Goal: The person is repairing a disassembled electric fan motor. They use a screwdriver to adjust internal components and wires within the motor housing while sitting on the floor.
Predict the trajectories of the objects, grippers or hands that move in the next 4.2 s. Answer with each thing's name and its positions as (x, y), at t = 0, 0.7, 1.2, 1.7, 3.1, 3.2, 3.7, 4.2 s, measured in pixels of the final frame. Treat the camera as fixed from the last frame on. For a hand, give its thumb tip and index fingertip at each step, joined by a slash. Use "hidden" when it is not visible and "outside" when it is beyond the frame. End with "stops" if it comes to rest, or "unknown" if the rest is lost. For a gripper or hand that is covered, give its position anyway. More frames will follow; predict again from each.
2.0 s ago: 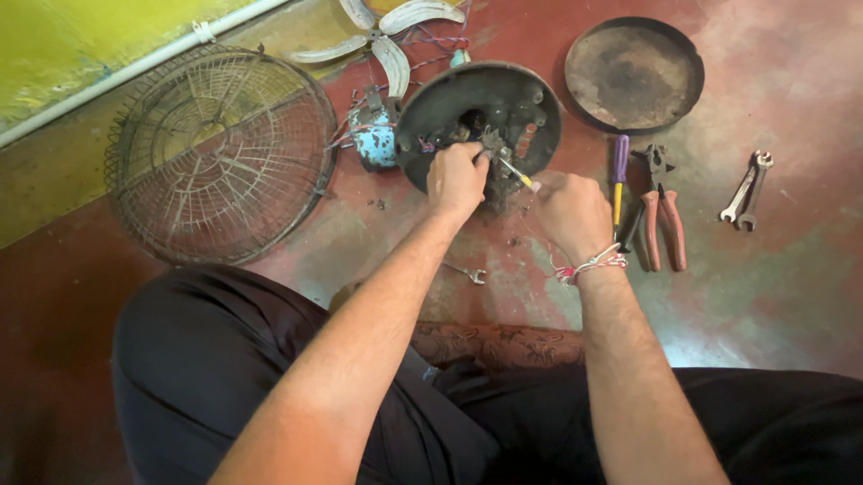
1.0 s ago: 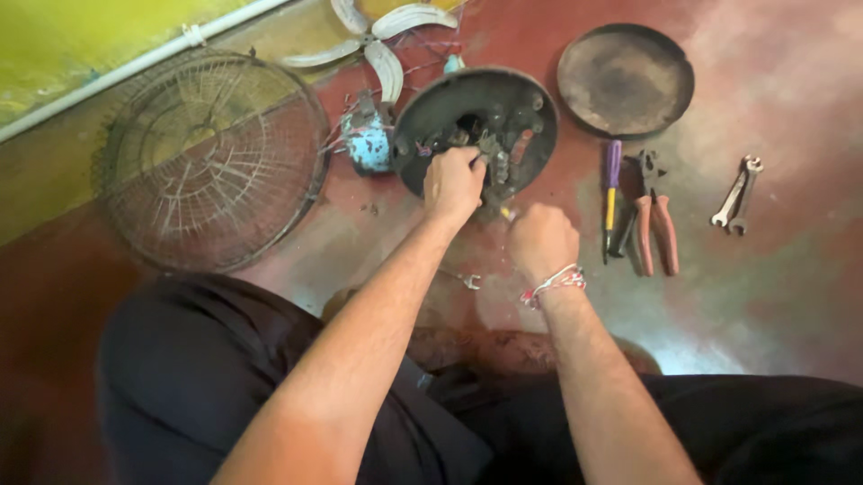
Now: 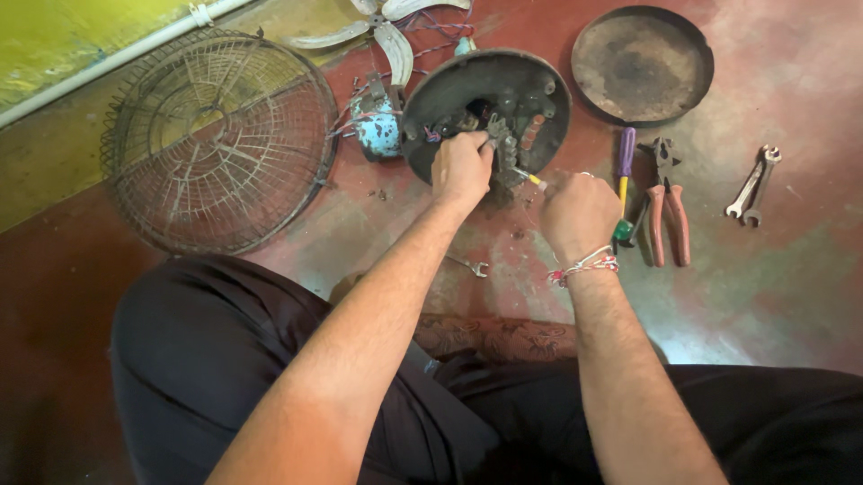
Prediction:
green-handled screwdriver with yellow shaft: (543, 186) (547, 188) (533, 200) (542, 187) (549, 172) (550, 182) (549, 194) (526, 205)
right hand: (545, 188)/(547, 184) (554, 187)/(551, 191) (522, 207)/(537, 203) (541, 188)/(542, 185) (550, 167)/(548, 163) (550, 179)/(549, 178) (547, 192)/(549, 189) (518, 209)/(527, 201)

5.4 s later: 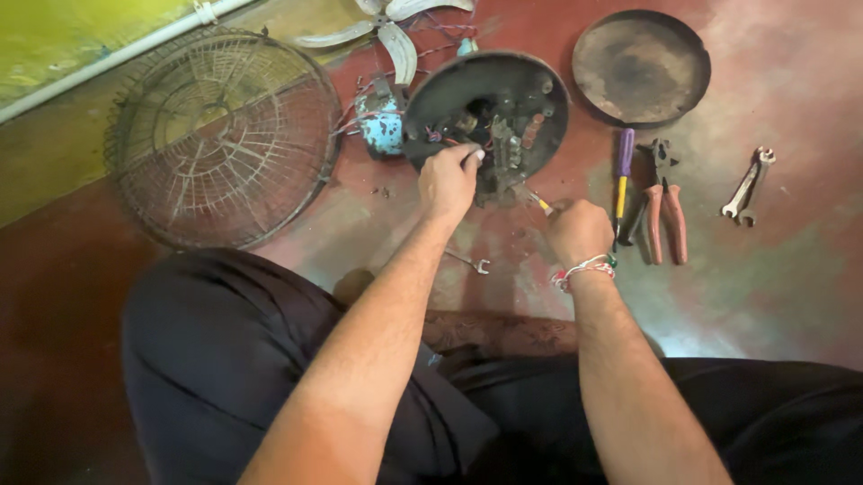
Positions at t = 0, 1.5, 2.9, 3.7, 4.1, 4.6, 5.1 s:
green-handled screwdriver with yellow shaft: (550, 210) (542, 187) (551, 194) (541, 209) (525, 224) (513, 219) (511, 230)
left hand: (481, 151)/(478, 144) (478, 196)/(474, 196) (477, 196)/(479, 181) (477, 192)/(476, 180) (498, 187)/(494, 196) (494, 189)/(491, 194) (507, 206)/(509, 212)
right hand: (552, 211)/(551, 206) (542, 191)/(552, 189) (557, 198)/(550, 189) (550, 207)/(546, 200) (524, 224)/(522, 211) (511, 229)/(520, 233) (518, 225)/(512, 241)

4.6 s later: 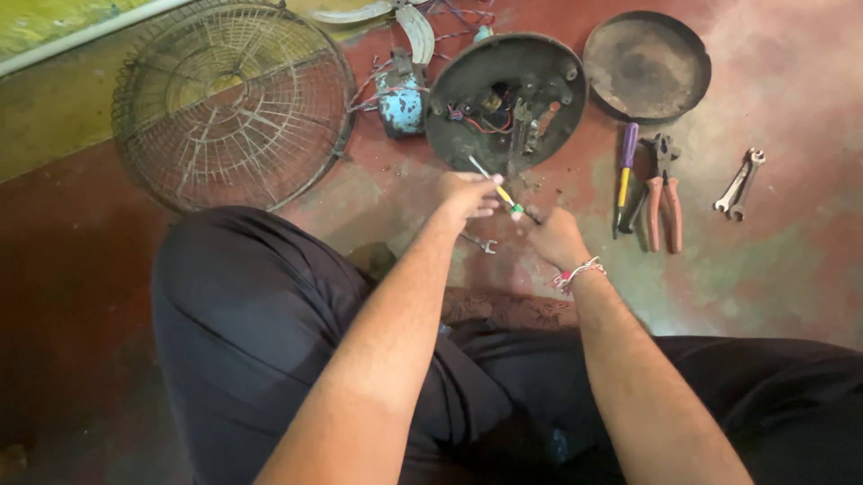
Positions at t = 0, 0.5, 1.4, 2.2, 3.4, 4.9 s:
green-handled screwdriver with yellow shaft: (516, 209) (514, 218) (509, 199) (538, 208) (540, 222) (570, 193)
left hand: (499, 179)/(495, 184) (511, 197)/(512, 203) (472, 181)/(472, 179) (474, 181)/(474, 179) (481, 181)/(483, 179) (496, 192)/(495, 190)
right hand: (516, 217)/(523, 221) (523, 213)/(515, 229) (516, 216)/(523, 211) (540, 221)/(542, 216) (550, 241)/(550, 224) (543, 189)/(540, 184)

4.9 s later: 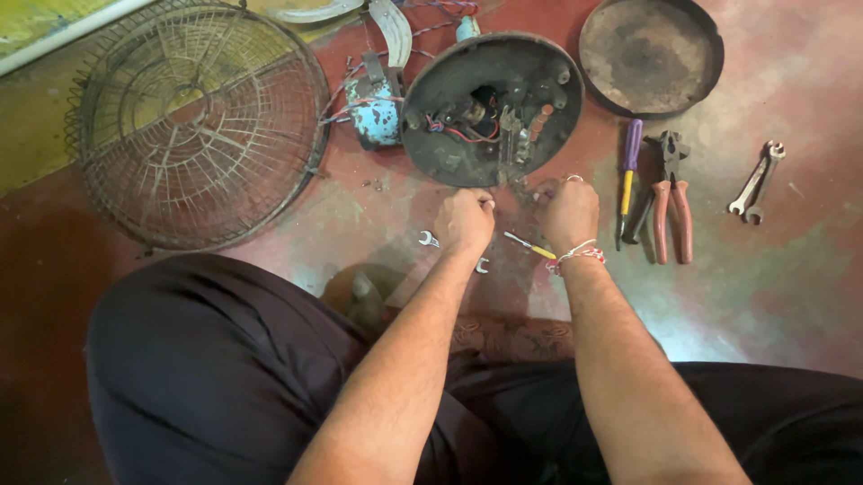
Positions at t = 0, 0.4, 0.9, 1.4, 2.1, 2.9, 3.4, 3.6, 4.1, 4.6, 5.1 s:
green-handled screwdriver with yellow shaft: (552, 256) (552, 256) (553, 292) (561, 291) (535, 247) (590, 243) (596, 254) (558, 250) (568, 231) (567, 219) (563, 237)
left hand: (491, 203)/(490, 201) (471, 196)/(474, 193) (464, 193)/(466, 190) (475, 204)/(478, 203) (474, 201)/(477, 199) (476, 202)/(480, 201) (477, 199)/(480, 199) (475, 200)/(479, 199) (476, 202)/(478, 200) (475, 202)/(476, 200) (480, 209)/(480, 203)
right hand: (543, 198)/(539, 192) (506, 211)/(506, 205) (544, 253)/(559, 236) (570, 259)/(561, 249) (534, 235)/(540, 221) (571, 238)/(587, 226) (598, 251)/(609, 244) (556, 249)/(563, 231) (561, 229)/(569, 220) (557, 221)/(564, 209) (565, 236)/(573, 232)

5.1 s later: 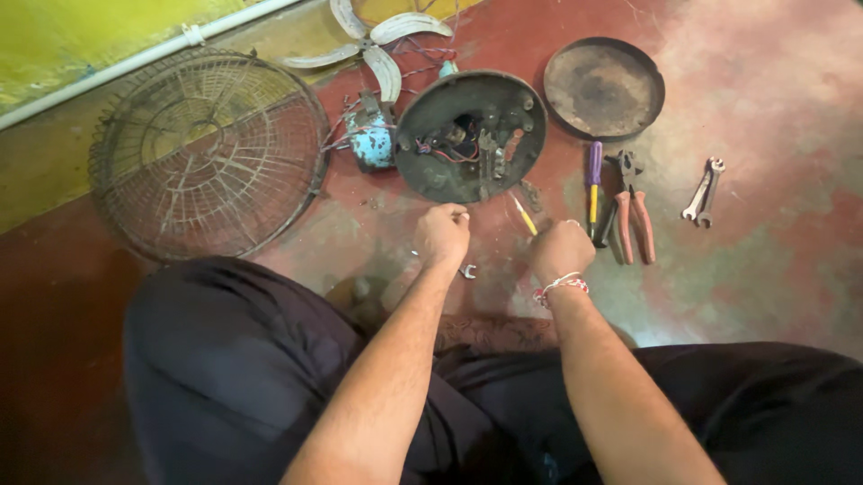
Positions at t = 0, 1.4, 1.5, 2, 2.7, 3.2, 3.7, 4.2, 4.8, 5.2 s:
black round fan housing: (471, 136) (470, 134) (470, 135) (480, 135) (456, 136) (452, 136) stops
left hand: (464, 216)/(463, 212) (495, 179)/(487, 158) (494, 182)/(486, 161) (492, 184)/(484, 154) (493, 164)/(472, 142) (497, 158)/(478, 143) (500, 157)/(480, 142) (496, 153)/(474, 142) stops
right hand: (540, 239)/(546, 235) (511, 178)/(529, 145) (513, 177)/(533, 145) (527, 178)/(565, 147) (526, 162)/(533, 131) (524, 162)/(527, 132) (521, 159)/(524, 130) stops

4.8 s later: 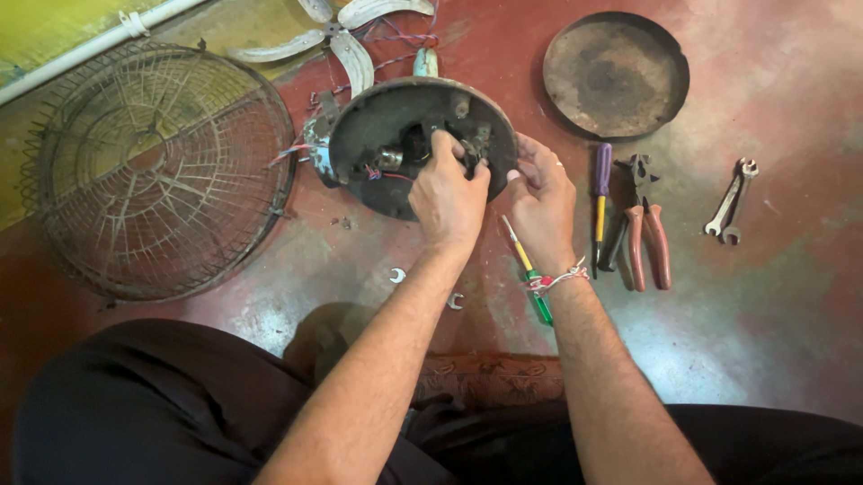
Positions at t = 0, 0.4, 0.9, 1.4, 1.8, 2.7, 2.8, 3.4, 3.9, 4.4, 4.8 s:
black round fan housing: (423, 148) (424, 148) (429, 147) (433, 149) (443, 145) (450, 150) (451, 151) (444, 148) stops
left hand: (486, 163)/(455, 151) (487, 160)/(459, 151) (488, 165)/(469, 153) (489, 168)/(471, 159) (486, 169)/(475, 158) (482, 139)/(448, 50) (491, 152)/(448, 59) (494, 156)/(439, 61) (494, 158)/(442, 58) (496, 157)/(443, 59) (498, 152)/(437, 64)
right hand: (512, 176)/(516, 137) (513, 177)/(517, 137) (516, 177)/(520, 139) (519, 179)/(523, 141) (523, 174)/(535, 141) (499, 174)/(533, 141) (500, 173)/(532, 141) (485, 178)/(518, 147) (491, 183)/(510, 157) (494, 181)/(512, 161) (499, 176)/(514, 168)

